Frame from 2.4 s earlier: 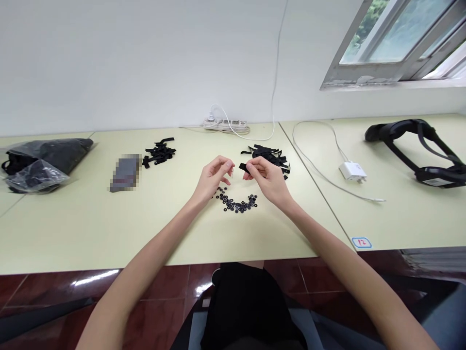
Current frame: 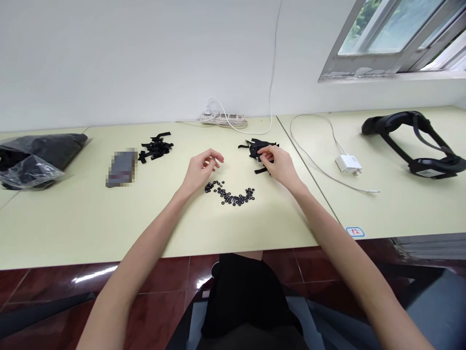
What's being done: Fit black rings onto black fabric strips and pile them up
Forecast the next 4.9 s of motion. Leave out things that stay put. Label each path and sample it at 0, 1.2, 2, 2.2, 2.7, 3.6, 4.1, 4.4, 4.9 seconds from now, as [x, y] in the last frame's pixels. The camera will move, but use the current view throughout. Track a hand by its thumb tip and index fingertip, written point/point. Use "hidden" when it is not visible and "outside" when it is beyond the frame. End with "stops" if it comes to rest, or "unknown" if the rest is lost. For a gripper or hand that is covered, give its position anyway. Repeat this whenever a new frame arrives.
black fabric strip: [259, 157] [215, 155] [224, 161] [228, 158] [235, 158] [239, 168] [237, 173] stops
left hand: [215, 162]/[223, 163] [223, 155]/[212, 158] [228, 159]/[230, 158] [234, 166]/[236, 154] [239, 169]/[243, 149] [239, 167]/[237, 150] [237, 169]/[238, 165] [235, 168]/[238, 167] [233, 168]/[235, 166]
right hand: [263, 158]/[258, 156] [229, 195]/[227, 196] [234, 170]/[234, 173] [236, 166]/[238, 166] [236, 167]/[239, 167] [242, 162]/[241, 163] [237, 166]/[239, 167] [238, 167]/[238, 168] [252, 188]/[249, 192]

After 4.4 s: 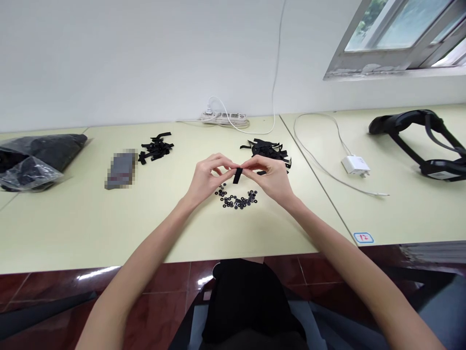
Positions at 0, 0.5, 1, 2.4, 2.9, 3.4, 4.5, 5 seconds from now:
black fabric strip: [237, 175] [236, 173] [237, 172] [241, 181] [244, 183] [200, 149] hidden hidden
black fabric strip: hidden hidden hidden hidden hidden hidden [252, 167] [241, 177]
left hand: [237, 170]/[240, 168] [234, 169]/[237, 168] [235, 172]/[239, 171] [238, 176]/[240, 178] [238, 178]/[244, 178] [202, 143]/[193, 146] [184, 139]/[187, 140] [243, 174]/[238, 172]
right hand: [240, 168]/[240, 170] [255, 190]/[251, 194] [251, 190]/[250, 191] [241, 174]/[245, 174] [244, 178]/[248, 174] [254, 159]/[251, 162] [252, 163]/[254, 163] [241, 169]/[246, 169]

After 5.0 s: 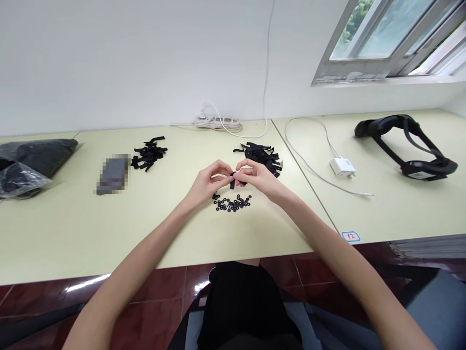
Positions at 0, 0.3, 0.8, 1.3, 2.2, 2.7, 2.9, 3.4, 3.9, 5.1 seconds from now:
black fabric strip: [233, 181] [229, 171] [222, 168] [228, 171] [230, 185] [221, 177] [223, 180] [227, 188] [229, 187] [179, 154]
left hand: [235, 178]/[231, 175] [234, 176]/[230, 178] [227, 177]/[228, 164] [230, 185]/[234, 165] [228, 178]/[226, 180] [219, 172]/[220, 173] [220, 177]/[223, 178] [220, 184]/[227, 185] [222, 186]/[228, 185] [180, 150]/[173, 150]
right hand: [233, 173]/[238, 172] [240, 162]/[241, 168] [238, 193]/[238, 197] [229, 176]/[232, 178] [227, 177]/[230, 177] [225, 198]/[225, 203] [226, 191]/[227, 194] [227, 183]/[228, 186] [227, 182]/[228, 187] [241, 167]/[239, 170]

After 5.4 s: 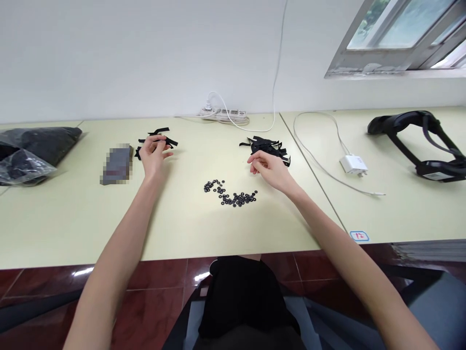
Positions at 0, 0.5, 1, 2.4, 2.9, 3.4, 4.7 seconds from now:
black fabric strip: [170, 142] [160, 142] hidden hidden hidden hidden hidden
black fabric strip: hidden hidden [249, 157] [239, 165] [240, 168] [239, 168] [232, 162]
left hand: [166, 142]/[165, 139] [161, 144]/[153, 135] [194, 146]/[196, 139] [241, 176]/[241, 157] [242, 177]/[242, 157] [240, 176]/[238, 154] [235, 164]/[230, 164]
right hand: [254, 163]/[250, 165] [255, 166]/[249, 166] [255, 155]/[256, 158] [238, 166]/[241, 167] [238, 166]/[238, 169] [237, 166]/[240, 167] [248, 194]/[247, 196]

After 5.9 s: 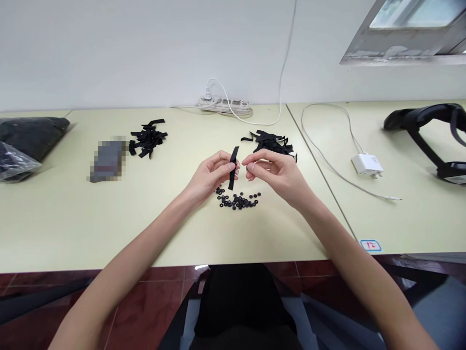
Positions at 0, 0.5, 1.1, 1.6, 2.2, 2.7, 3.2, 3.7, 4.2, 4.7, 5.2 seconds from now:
black fabric strip: [233, 168] [234, 174] [234, 169] [237, 170] [242, 163] [244, 167] [244, 168] [248, 159] [241, 170] [238, 164] [240, 166]
left hand: [239, 165]/[233, 166] [240, 167]/[236, 164] [239, 166]/[239, 164] [241, 169]/[241, 167] [244, 175]/[245, 154] [247, 179]/[247, 154] [247, 179]/[247, 155] [245, 172]/[244, 154] [244, 168]/[242, 179] [243, 165]/[236, 170] [245, 169]/[239, 172]
right hand: [245, 166]/[243, 167] [244, 165]/[242, 169] [246, 172]/[244, 171] [239, 168]/[241, 170] [244, 161]/[247, 165] [245, 162]/[248, 167] [245, 161]/[248, 167] [252, 159]/[251, 167] [251, 173]/[239, 177] [258, 157]/[249, 147] [239, 171]/[244, 163]

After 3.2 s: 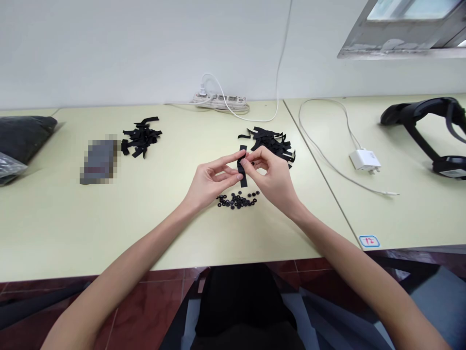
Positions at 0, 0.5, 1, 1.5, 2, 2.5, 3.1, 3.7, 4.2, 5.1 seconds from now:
black fabric strip: [242, 166] [246, 158] [239, 169] [235, 163] [237, 165] [238, 163] [237, 168] [209, 149] [213, 156] [232, 168]
left hand: [245, 178]/[244, 154] [243, 171]/[241, 152] [241, 166]/[239, 178] [240, 163]/[234, 169] [243, 168]/[236, 171] [240, 168]/[238, 172] [241, 174]/[234, 177] [213, 148]/[205, 155] [217, 154]/[216, 149] [231, 159]/[232, 160]
right hand: [242, 160]/[246, 166] [250, 157]/[249, 166] [248, 172]/[237, 176] [256, 155]/[247, 145] [236, 170]/[241, 162] [236, 168]/[241, 169] [236, 174]/[244, 176] [263, 139]/[256, 152] [256, 148]/[251, 153] [234, 168]/[236, 177]

